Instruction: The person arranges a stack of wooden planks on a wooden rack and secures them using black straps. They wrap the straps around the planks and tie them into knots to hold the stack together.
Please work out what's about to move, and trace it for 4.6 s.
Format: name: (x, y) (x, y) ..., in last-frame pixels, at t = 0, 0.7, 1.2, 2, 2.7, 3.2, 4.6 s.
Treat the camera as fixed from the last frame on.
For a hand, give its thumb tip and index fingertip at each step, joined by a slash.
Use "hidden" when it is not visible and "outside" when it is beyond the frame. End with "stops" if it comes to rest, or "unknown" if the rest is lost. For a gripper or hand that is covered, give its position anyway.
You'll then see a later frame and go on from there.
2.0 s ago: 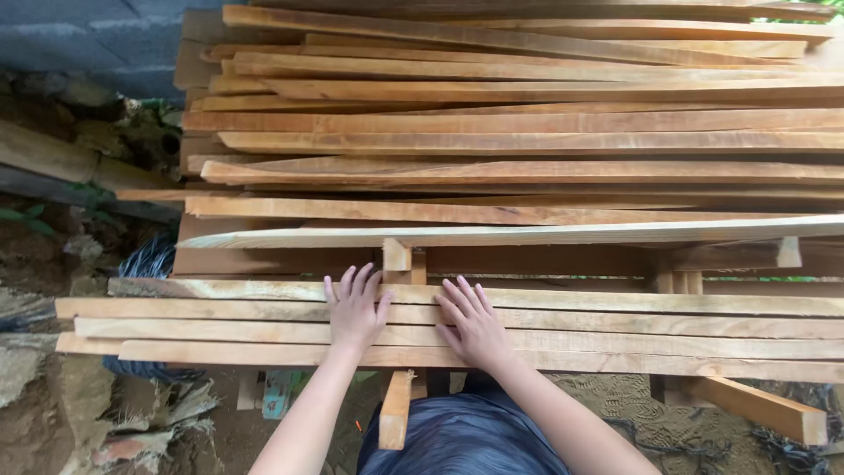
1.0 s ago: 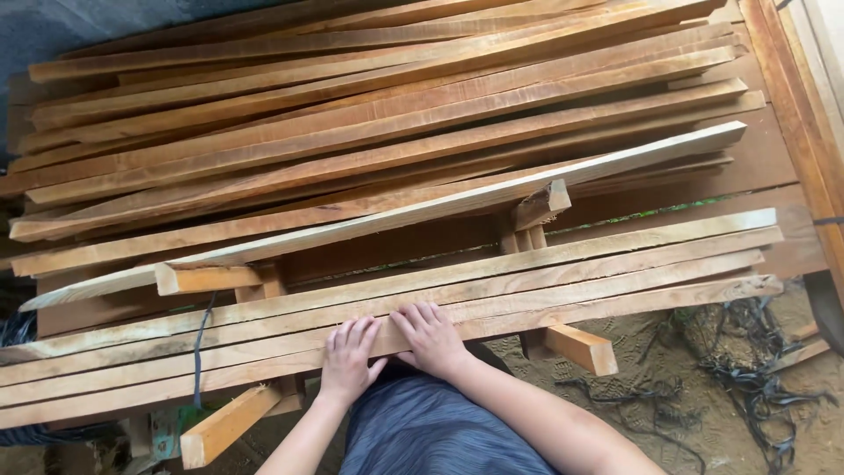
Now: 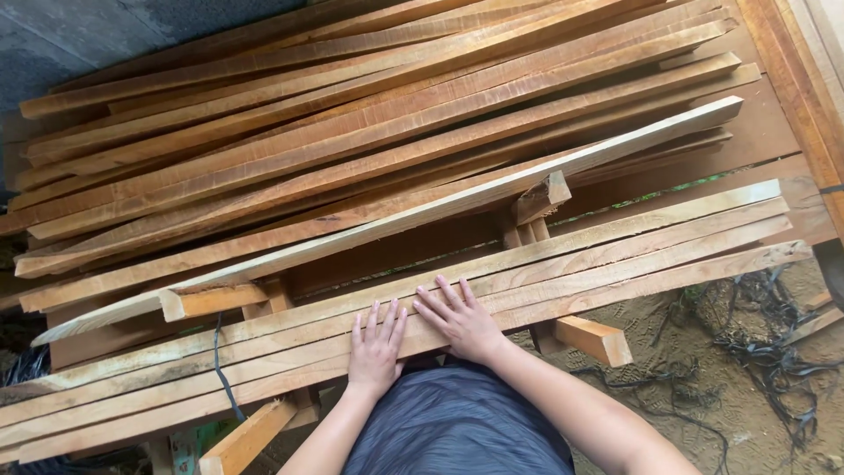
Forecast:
bundle of pale wooden planks: (402, 314) (402, 311) (409, 313) (361, 323) (352, 337) (348, 332) (366, 332)
left hand: (399, 356)/(402, 309) (407, 355)/(396, 291) (409, 356)/(394, 290) (186, 389)/(186, 367) (210, 396)/(241, 367) (211, 391)/(244, 369) (200, 406)/(225, 375)
right hand: (448, 344)/(415, 300) (408, 316)/(410, 261) (377, 277)/(417, 288) (201, 354)/(216, 321) (170, 351)/(219, 337) (162, 339)/(220, 327) (189, 325)/(235, 328)

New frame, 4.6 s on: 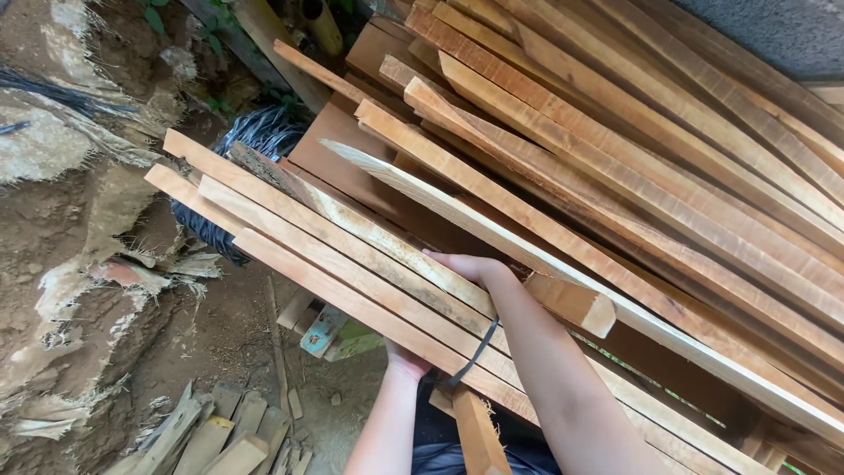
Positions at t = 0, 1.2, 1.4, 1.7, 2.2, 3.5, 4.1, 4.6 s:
bundle of pale wooden planks: (567, 402) (574, 402) (572, 398) (548, 368) (554, 390) stops
black strap: (477, 354) (495, 393) (497, 389) (465, 347) (449, 360) (479, 288) (470, 285) (475, 279)
left hand: (371, 321)/(399, 306) (379, 327)/(395, 311) (384, 331)/(398, 313) (388, 336)/(402, 328) (426, 412)/(431, 405) (506, 314)/(504, 316) (508, 306)/(504, 303) (512, 289)/(509, 294)
right hand: (431, 250)/(438, 274) (534, 386)/(528, 380) (534, 385)/(531, 379) (528, 368)/(525, 360) (490, 323)/(486, 312) (478, 290)/(478, 298) (480, 302)/(474, 306) (478, 301)/(474, 314)

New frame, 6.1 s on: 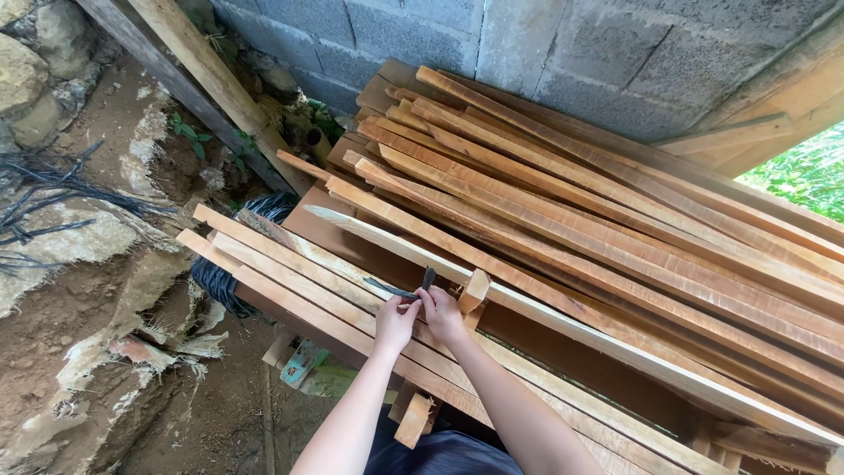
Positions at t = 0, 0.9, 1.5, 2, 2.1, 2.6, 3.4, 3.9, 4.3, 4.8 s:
black strap: (410, 297) (404, 317) (405, 287) (399, 287) (399, 286) (404, 301) (407, 297) (409, 304) stops
left hand: (420, 304)/(418, 303) (404, 307)/(411, 303) (413, 288)/(409, 295) (417, 289)/(408, 298) (415, 290)/(408, 295) (410, 287)/(406, 290) (402, 293)/(410, 294) (400, 297)/(409, 300) (387, 291)/(402, 302) (385, 316)/(400, 323)
right hand: (422, 293)/(417, 298) (422, 311)/(410, 301) (414, 281)/(412, 277) (416, 295)/(409, 290) (416, 301)/(410, 300) (412, 305)/(408, 296) (418, 284)/(415, 289) (424, 280)/(418, 286) stops

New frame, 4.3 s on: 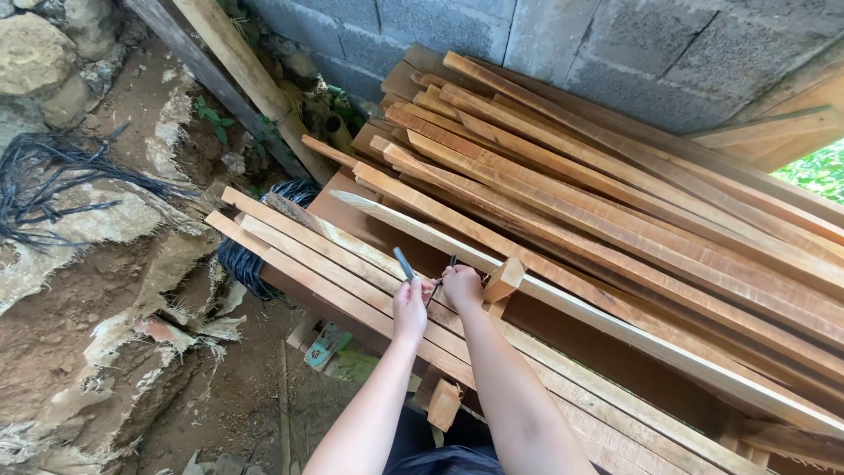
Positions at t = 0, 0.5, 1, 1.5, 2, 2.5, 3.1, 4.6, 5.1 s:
left hand: (417, 277)/(432, 289) (415, 302)/(430, 310) (426, 315)/(422, 292) (432, 280)/(437, 295) (444, 301)/(439, 308) (434, 276)/(436, 291) (444, 255)/(432, 271) (440, 300)/(437, 311) (433, 310)/(425, 276)

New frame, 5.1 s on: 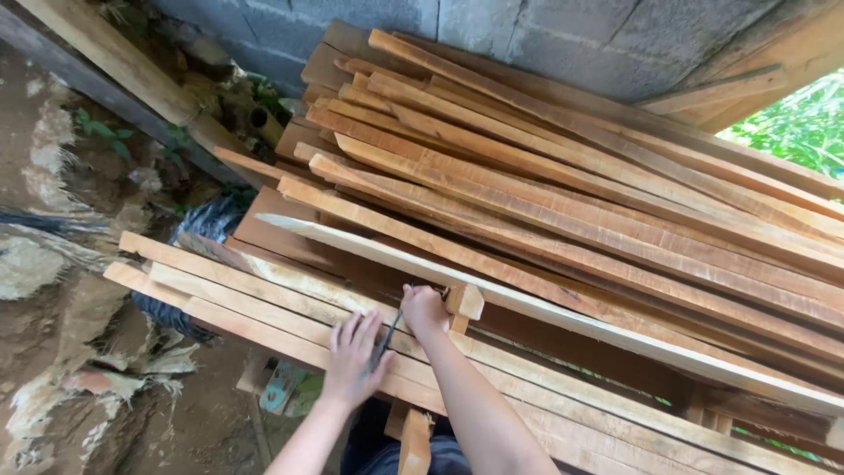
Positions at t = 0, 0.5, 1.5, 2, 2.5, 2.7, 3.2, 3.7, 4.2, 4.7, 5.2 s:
black strap: (392, 330) (390, 333) (399, 307) (396, 318) (399, 321) (400, 321) (389, 332) (397, 314) (399, 312) (398, 312) (408, 324)
left hand: (393, 351)/(379, 313) (397, 319)/(398, 308) (393, 290)/(393, 311) (394, 314)/(402, 325) (410, 327)/(405, 339) (408, 327)/(405, 341) (394, 327)/(395, 315) (398, 302)/(395, 306) (393, 305)/(392, 307) (396, 316)/(401, 323) (403, 328)/(402, 336)
right hand: (409, 288)/(408, 301) (409, 288)/(406, 301) (405, 297)/(407, 315) (410, 297)/(407, 316) (410, 290)/(406, 311) (414, 292)/(411, 310) (411, 292)/(407, 312) (407, 303)/(406, 304) (406, 308)/(402, 309) (413, 286)/(402, 296) (400, 296)/(392, 302)

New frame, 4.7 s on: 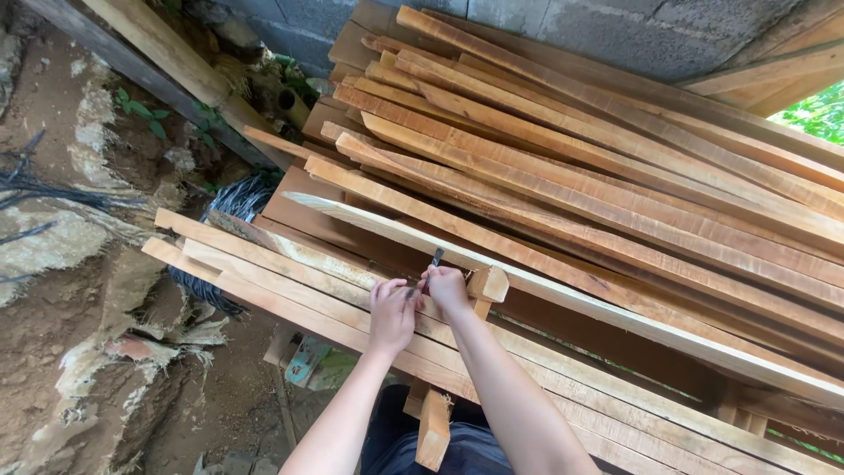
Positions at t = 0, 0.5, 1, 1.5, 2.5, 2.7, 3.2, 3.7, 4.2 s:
black strap: (418, 292) (427, 304) (424, 314) (416, 298) (427, 285) (427, 288) (420, 286) (411, 299) (417, 292)
left hand: (416, 295)/(421, 302) (423, 307)/(421, 314) (422, 300)/(423, 305) (413, 302)/(414, 297) (419, 296)/(418, 302) (422, 295)/(423, 308) (423, 292)/(418, 308) (408, 268)/(403, 279) (408, 284)/(413, 284)
right hand: (433, 267)/(421, 276) (420, 277)/(412, 283) (420, 274)/(422, 282) (422, 277)/(424, 281) (421, 275)/(412, 280) (424, 271)/(418, 278) (429, 282)/(423, 285) (416, 274)/(415, 282) (422, 275)/(416, 281)

